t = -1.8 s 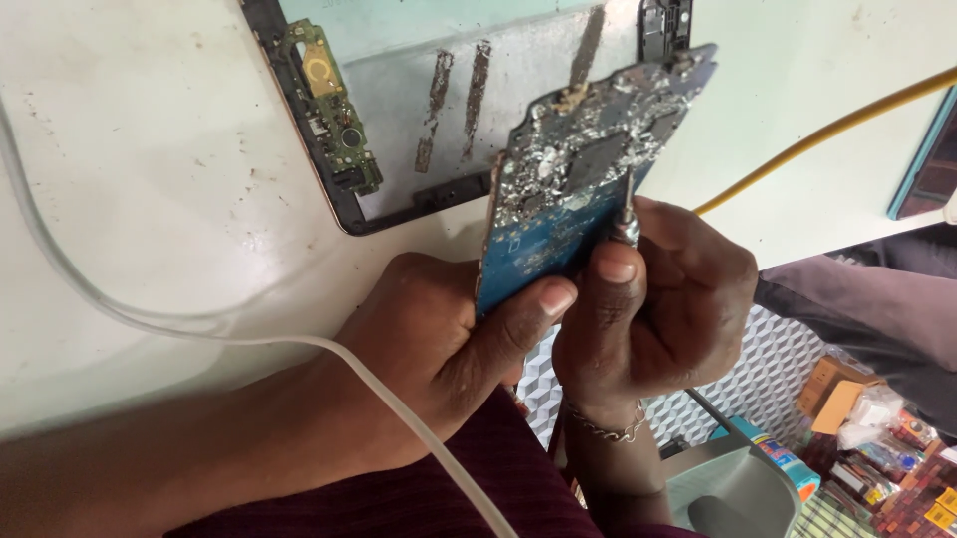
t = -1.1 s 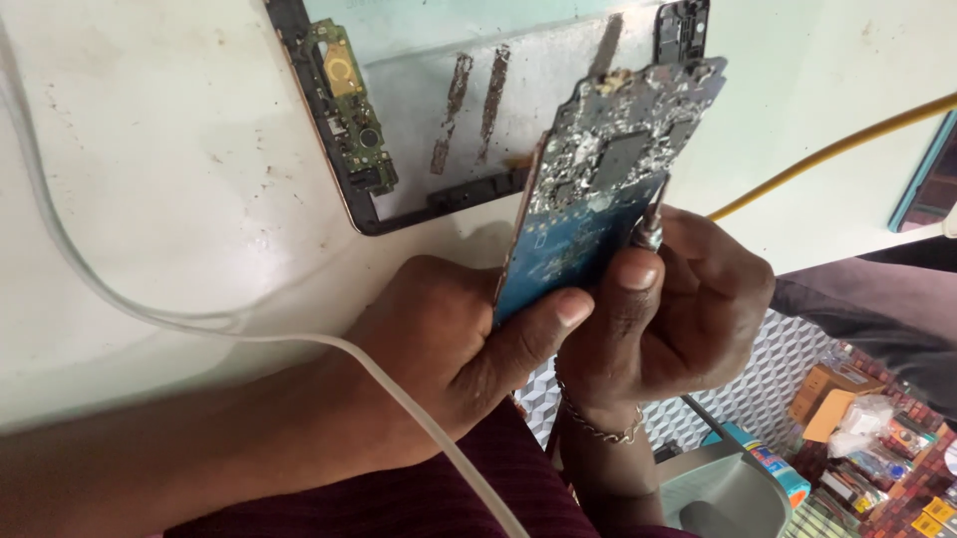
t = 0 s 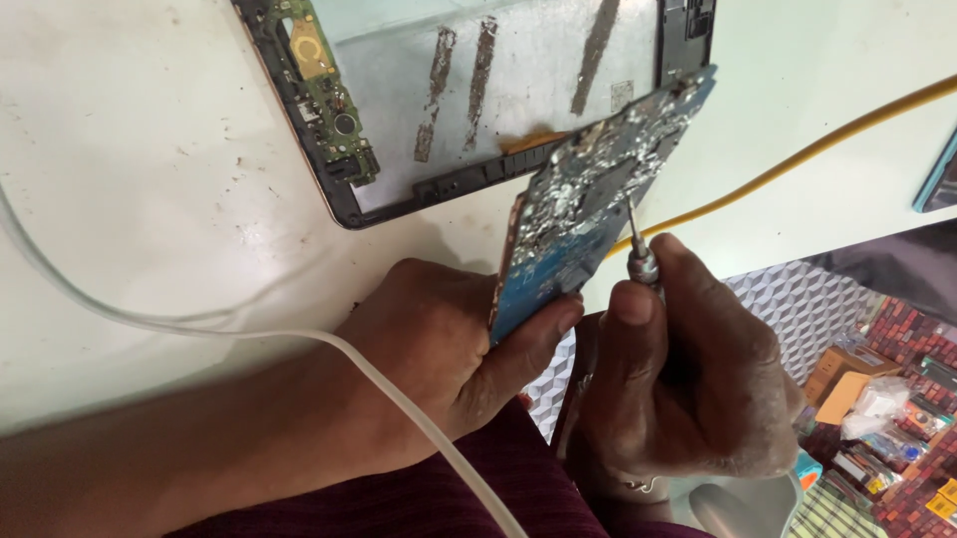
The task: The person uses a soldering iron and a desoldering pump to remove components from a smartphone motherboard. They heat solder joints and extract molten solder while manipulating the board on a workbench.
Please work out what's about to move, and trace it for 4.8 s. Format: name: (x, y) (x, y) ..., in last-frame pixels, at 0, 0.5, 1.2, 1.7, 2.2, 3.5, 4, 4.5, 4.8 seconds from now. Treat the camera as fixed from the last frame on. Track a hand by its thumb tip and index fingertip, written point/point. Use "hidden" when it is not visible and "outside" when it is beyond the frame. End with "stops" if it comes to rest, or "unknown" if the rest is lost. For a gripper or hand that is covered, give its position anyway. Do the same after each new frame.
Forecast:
blue circuit board: (580, 214) (551, 208) (523, 175) (573, 223) (552, 228) (481, 196) stops
silver precision screwdriver: (643, 272) (610, 261) (592, 210) (708, 347) (884, 269) outside hidden (140, 25) outside
left hand: (568, 328)/(526, 348) (566, 325)/(541, 345) (556, 319)/(549, 318) (609, 378)/(517, 393) (611, 371)/(491, 408) outside unknown
right hand: (646, 283)/(668, 268) (623, 275)/(635, 239) (603, 235)/(625, 203) (726, 365)/(749, 336) (887, 294)/(902, 276) outside unknown

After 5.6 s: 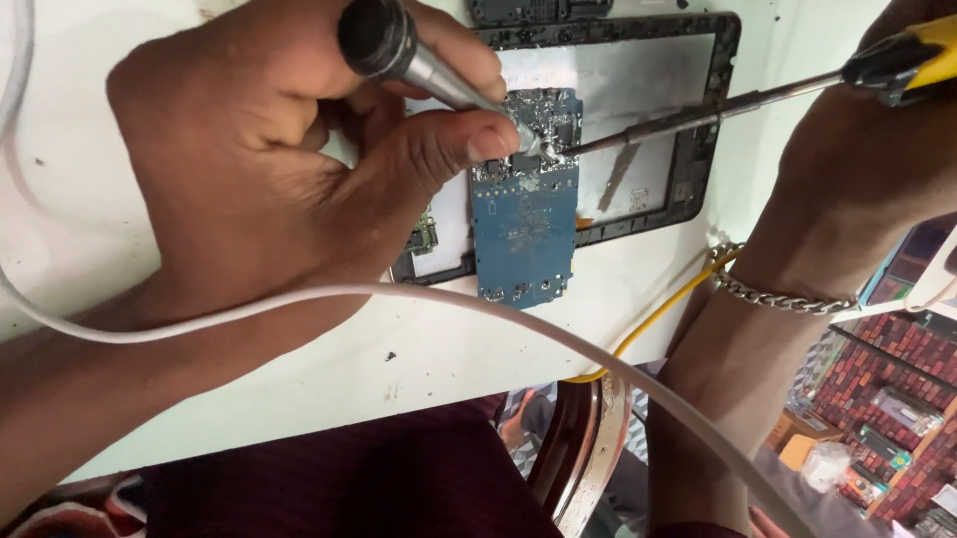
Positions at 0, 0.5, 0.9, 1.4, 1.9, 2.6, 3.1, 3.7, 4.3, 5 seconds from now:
silver precision screwdriver: (446, 87) (439, 85) (431, 104) (432, 103) (424, 110) (421, 103) (425, 109) (419, 96) (410, 90) (401, 85)
yellow-handled soldering iron: (837, 78) (842, 73) (851, 68) (852, 66) (848, 60) (858, 53) (864, 52) (857, 47) (842, 57) (801, 64)
left hand: (512, 130)/(473, 101) (495, 131)/(459, 108) (473, 135)/(458, 100) (456, 141)/(450, 112) (451, 144)/(444, 110) (443, 136)/(437, 99) (442, 133)/(428, 95) (453, 138)/(433, 107) (453, 125)/(427, 100) (463, 127)/(433, 111)
right hand: outside outside outside outside/(948, 48) outside/(925, 53) (946, 67)/(910, 74) (901, 68)/(883, 85) (912, 83)/(888, 97) (918, 82)/(886, 110) (911, 69)/(870, 114)

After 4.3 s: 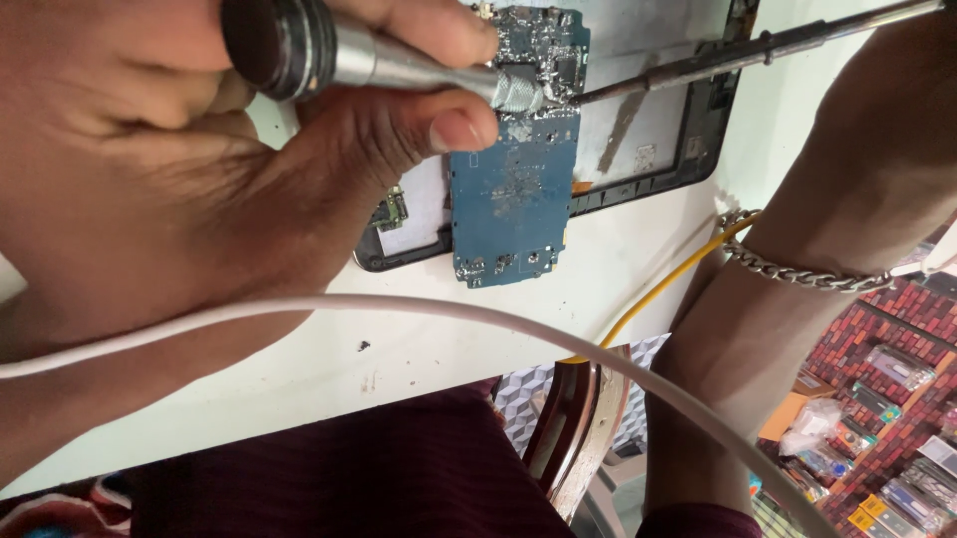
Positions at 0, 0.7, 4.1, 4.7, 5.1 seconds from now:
silver precision screwdriver: (396, 66) (386, 58) (483, 81) (377, 49) (383, 65)
yellow-handled soldering iron: (867, 21) (822, 29) (741, 32) (805, 16) (827, 24)
left hand: (450, 108)/(417, 78) (462, 111)/(425, 91) (433, 96)/(407, 132) (436, 117)/(379, 122) (497, 114)/(414, 96)
right hand: (950, 49)/(912, 80) (945, 34)/(894, 85) (909, 51)/(891, 59) outside/(918, 42) outside/(944, 13)

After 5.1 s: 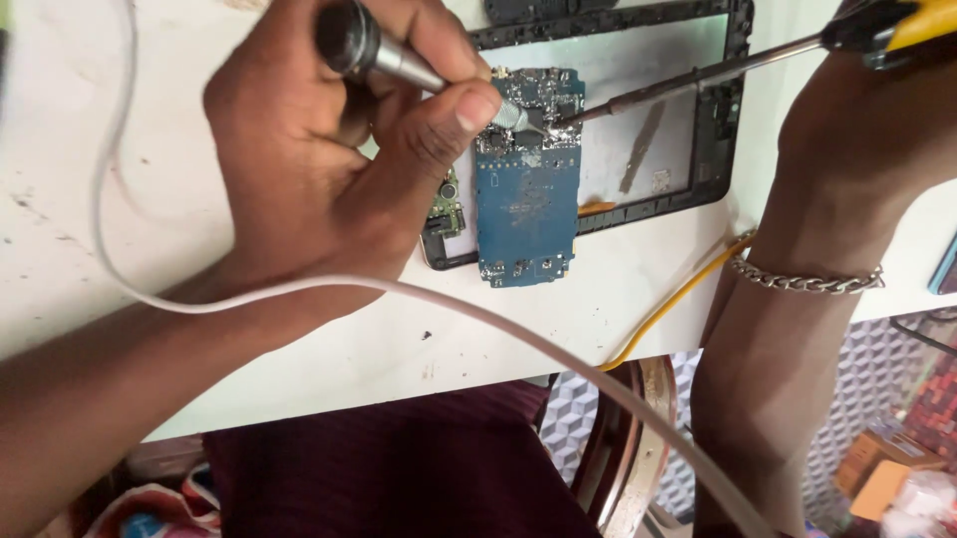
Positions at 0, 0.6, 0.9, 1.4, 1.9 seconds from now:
silver precision screwdriver: (420, 75) (423, 74) (431, 85) (439, 103) (438, 101)
yellow-handled soldering iron: (815, 43) (798, 29) (785, 35) (778, 46) (797, 53)
left hand: (490, 99)/(441, 96) (500, 102)/(449, 77) (511, 111)/(460, 87) (512, 118)/(469, 105) (509, 114)/(461, 98)
right hand: outside/(922, 25) outside outside/(924, 0) outside/(914, 20) outside/(936, 5)

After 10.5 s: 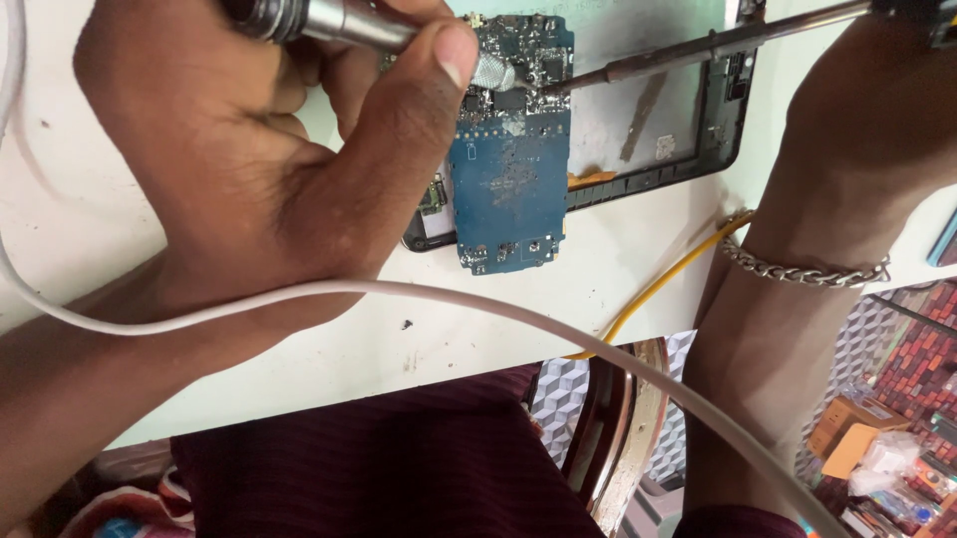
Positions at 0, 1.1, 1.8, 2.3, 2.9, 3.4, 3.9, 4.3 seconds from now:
silver precision screwdriver: (377, 30) (375, 25) (381, 20) (375, 20) (479, 53) (349, 14) (351, 24) (352, 24)
yellow-handled soldering iron: (837, 13) (748, 17) (742, 21) (729, 14) (733, 13) (749, 14) (768, 15) (767, 14)
left hand: (415, 40)/(416, 40) (401, 45)/(417, 52) (402, 34)/(412, 56) (392, 31)/(403, 60) (374, 44)/(386, 80) (363, 41)/(377, 84) (374, 44)/(388, 94) (373, 36)/(388, 94)
right hand: outside outside outside/(886, 6) outside/(888, 4) stops

